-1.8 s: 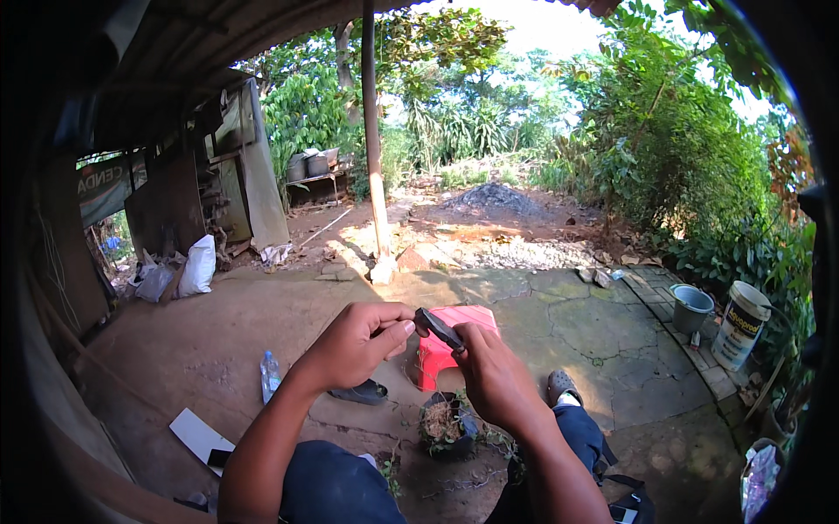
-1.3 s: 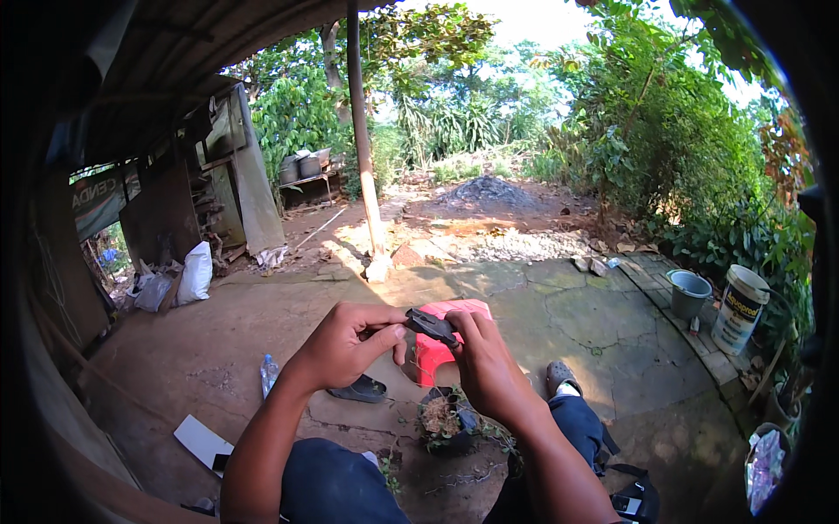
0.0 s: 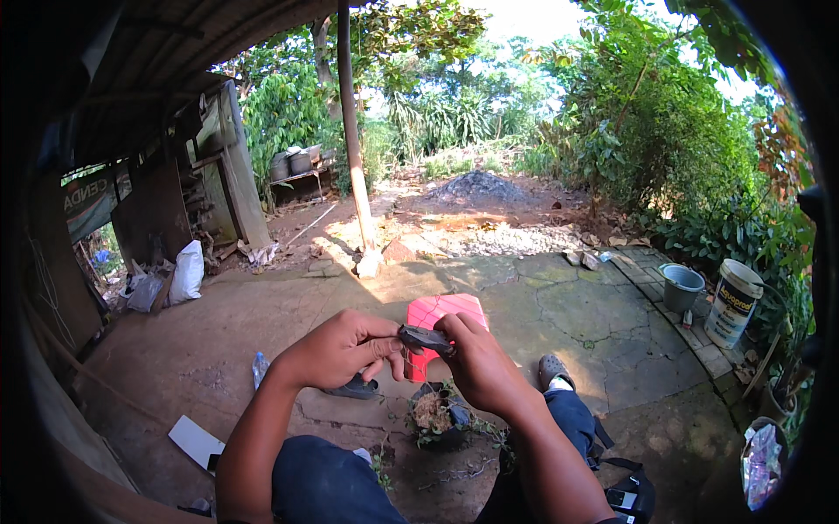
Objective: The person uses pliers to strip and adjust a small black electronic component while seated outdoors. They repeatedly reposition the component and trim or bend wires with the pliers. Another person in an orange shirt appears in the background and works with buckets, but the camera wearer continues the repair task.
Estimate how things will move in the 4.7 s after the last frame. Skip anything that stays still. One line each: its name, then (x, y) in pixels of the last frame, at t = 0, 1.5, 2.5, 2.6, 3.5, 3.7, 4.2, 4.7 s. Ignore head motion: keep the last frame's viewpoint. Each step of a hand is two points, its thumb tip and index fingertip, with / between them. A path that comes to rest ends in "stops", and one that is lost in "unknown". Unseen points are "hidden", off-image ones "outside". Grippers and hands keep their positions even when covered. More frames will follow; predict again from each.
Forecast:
combination pliers: (435, 341) (440, 340) (448, 325) (447, 326) (356, 320) (334, 345) (322, 366) (340, 367)
short piece of thin wire: (397, 338) (400, 335) (413, 329) (412, 331) (307, 322) (280, 318) (255, 369) (289, 361)
left hand: (400, 343)/(407, 360) (404, 342)/(411, 354) (405, 337)/(419, 343) (406, 338)/(421, 348) (340, 310)/(341, 313) (270, 335)/(300, 350) (249, 382)/(282, 396) (269, 377)/(290, 375)
right hand: (450, 354)/(439, 333) (437, 347)/(446, 336) (452, 332)/(454, 309) (452, 333)/(453, 311) (355, 331)/(363, 323) (329, 351)/(337, 339) (337, 371)/(328, 347) (353, 373)/(354, 360)

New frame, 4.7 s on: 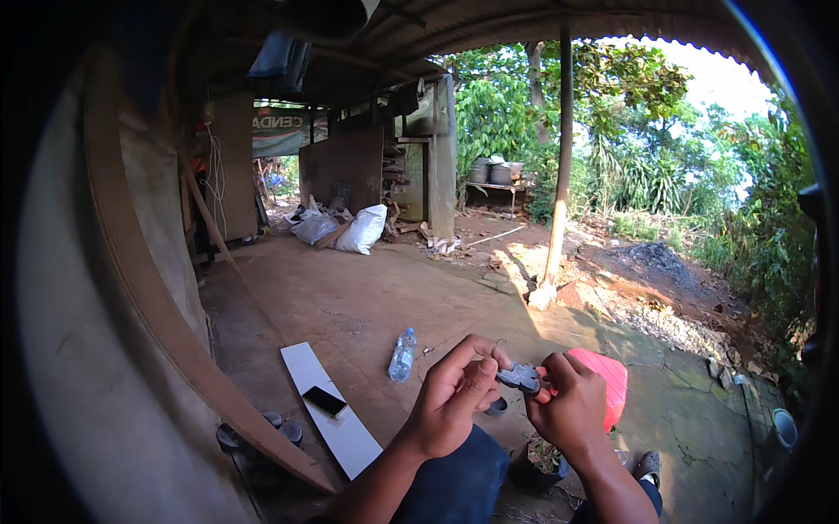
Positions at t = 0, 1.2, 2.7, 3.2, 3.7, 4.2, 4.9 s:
combination pliers: (527, 379) (558, 363) (556, 367) (545, 372) (546, 375) (548, 376) (547, 383)
short piece of thin wire: (497, 355) (518, 365) (520, 364) (521, 367) (524, 370) (526, 377) (523, 386)
left hand: (489, 362)/(503, 367) (519, 368)/(521, 367) (520, 365)/(519, 365) (525, 367)/(525, 364) (528, 371)/(527, 370) (528, 378)/(530, 374) (529, 385)/(530, 381)
right hand: (534, 388)/(543, 377) (569, 367)/(579, 336) (560, 376)/(570, 347) (537, 387)/(547, 357) (537, 387)/(549, 358) (544, 386)/(556, 355) (545, 392)/(553, 362)

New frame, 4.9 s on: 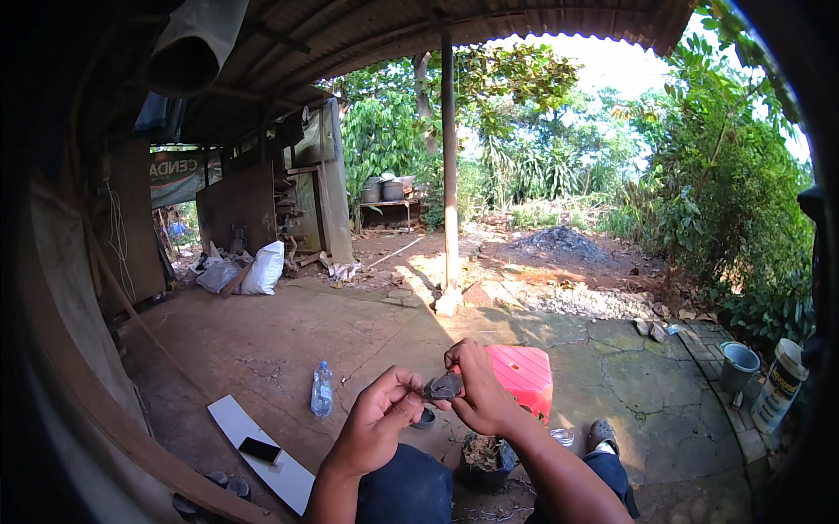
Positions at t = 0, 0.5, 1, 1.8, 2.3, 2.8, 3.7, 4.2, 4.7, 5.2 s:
short piece of thin wire: (421, 394) (411, 382) (410, 378) (418, 387) (418, 385) (421, 388) (412, 376) stops
left hand: (421, 393)/(422, 389) (420, 389)/(421, 385) (418, 383)/(419, 380) (422, 387)/(427, 389) (421, 383)/(430, 386) (420, 389)/(432, 391) (411, 376)/(420, 361) (411, 379)/(419, 364) (414, 376)/(413, 363) (415, 376)/(410, 372)
right hand: (450, 394)/(448, 364) (454, 387)/(451, 365) (457, 384)/(462, 366) (459, 384)/(456, 361) (458, 384)/(456, 358) (462, 380)/(460, 359) (459, 384)/(459, 363) stops

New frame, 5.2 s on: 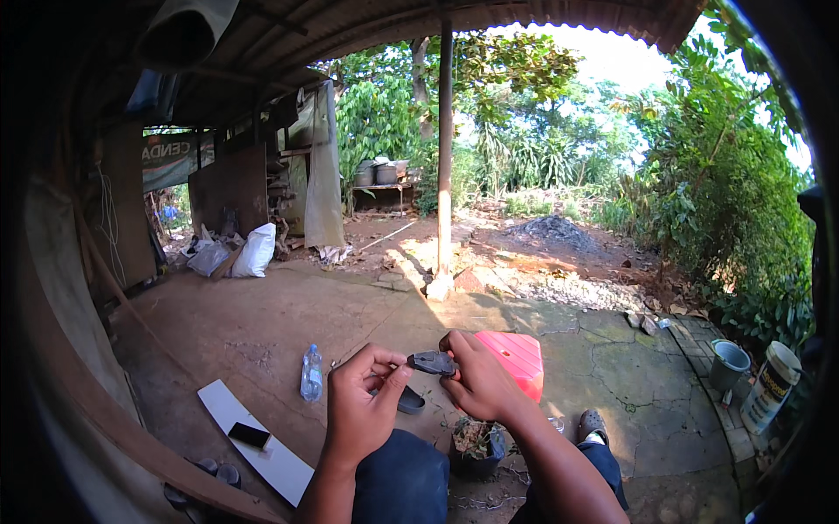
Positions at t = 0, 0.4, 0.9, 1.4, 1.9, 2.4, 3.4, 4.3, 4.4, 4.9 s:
short piece of thin wire: (404, 364) (411, 363) (423, 368) (420, 360) (390, 349) (394, 351) stops
left hand: (407, 367)/(402, 363) (408, 367)/(408, 364) (417, 372)/(418, 369) (403, 363)/(407, 362) (365, 363)/(378, 348) (368, 365)/(381, 349) (371, 368)/(386, 352) stops
right hand: (447, 379)/(450, 353) (446, 378)/(448, 347) (443, 386)/(444, 355) (455, 368)/(459, 338) (453, 374)/(455, 348) (458, 371)/(458, 348) (463, 376)/(464, 348) (460, 378)/(460, 352) stops

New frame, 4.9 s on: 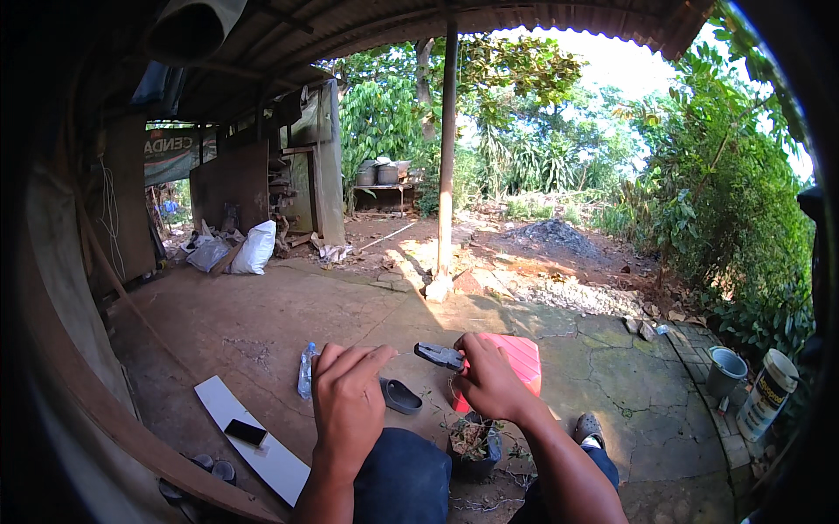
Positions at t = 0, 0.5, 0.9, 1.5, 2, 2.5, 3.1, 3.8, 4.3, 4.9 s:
combination pliers: (448, 359) (462, 354) (530, 382) (531, 407) (543, 403) (539, 409) (548, 418) (545, 419) (546, 417) (534, 424)
short piece of thin wire: (400, 354) (430, 337) (514, 345) (531, 377) (531, 383) (531, 388) (527, 396) (525, 397) hidden hidden
left hand: (374, 366)/(389, 352) (425, 344)/(424, 338) (523, 343)/(503, 353) (533, 374)/(524, 389) (535, 396)/(529, 396) (527, 399)/(524, 402) (500, 391)/(518, 389) (497, 395)/(500, 393) (496, 398)/(495, 396) (495, 396)/(500, 392)
right hand: (459, 376)/(459, 355) (475, 366)/(481, 367) (522, 406)/(527, 412) (505, 427)/(504, 430) (516, 421)/(514, 426) (512, 429)/(521, 420) (534, 436)/(554, 410) (535, 438)/(555, 413) (534, 441)/(555, 415) (526, 438)/(537, 437)

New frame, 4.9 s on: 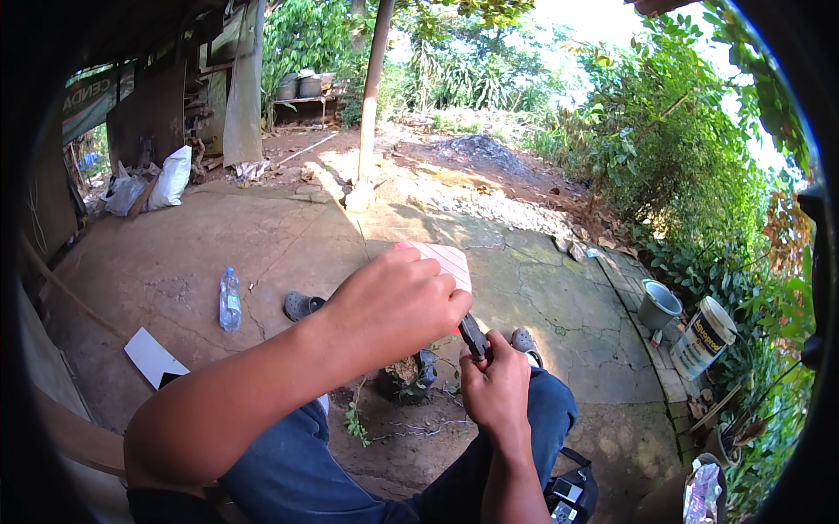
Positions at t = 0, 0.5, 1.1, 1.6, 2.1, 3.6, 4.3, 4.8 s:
combination pliers: (476, 342) (466, 348) (462, 344) (461, 343) (464, 341) (460, 343) (480, 358) (488, 355)
short piece of thin wire: hidden hidden (434, 316) (434, 315) (435, 318) (436, 321) (477, 350) (487, 331)
left hand: (432, 311)/(437, 305) (422, 317)/(427, 318) (423, 318)/(429, 318) (413, 310)/(422, 313) (406, 312)/(426, 315) (416, 325)/(429, 324) (471, 352)/(488, 344) (484, 338)/(495, 320)
right hand: (469, 359)/(480, 357) (466, 365)/(473, 366) (460, 369)/(470, 359) (460, 367)/(476, 343) (465, 366)/(479, 342) (458, 368)/(473, 345) (446, 380)/(455, 344) (455, 359)/(456, 348)

